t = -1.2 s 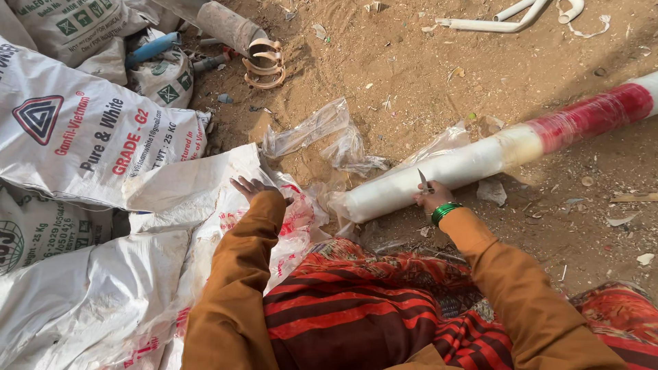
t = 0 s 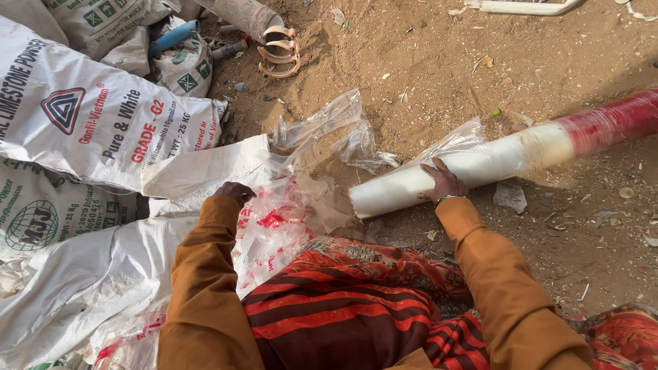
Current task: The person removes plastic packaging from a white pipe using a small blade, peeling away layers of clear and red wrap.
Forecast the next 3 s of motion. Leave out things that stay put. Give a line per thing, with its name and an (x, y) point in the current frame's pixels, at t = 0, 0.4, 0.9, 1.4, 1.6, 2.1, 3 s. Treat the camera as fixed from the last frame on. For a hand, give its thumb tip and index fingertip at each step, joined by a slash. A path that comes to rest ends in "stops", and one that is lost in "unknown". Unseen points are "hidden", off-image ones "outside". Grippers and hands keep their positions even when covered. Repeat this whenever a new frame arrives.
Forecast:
white pipe with red wrap: (563, 139) (566, 132) (565, 124) (572, 124) (571, 125) (590, 118) (590, 113)
small blade: hidden (503, 157) (537, 150) (580, 123) (574, 158) (518, 149) (506, 137)
left hand: (249, 199)/(253, 198) (274, 167)/(273, 150) (396, 131)/(392, 133) (443, 154)/(447, 139) (479, 149)/(489, 139) (492, 150)/(490, 148) (495, 151)/(495, 150)
right hand: (420, 199)/(423, 165) (487, 167)/(495, 160) (510, 156)/(526, 154) (585, 144)/(589, 123) (584, 171)/(582, 162) (525, 159)/(523, 157) (512, 148)/(512, 137)

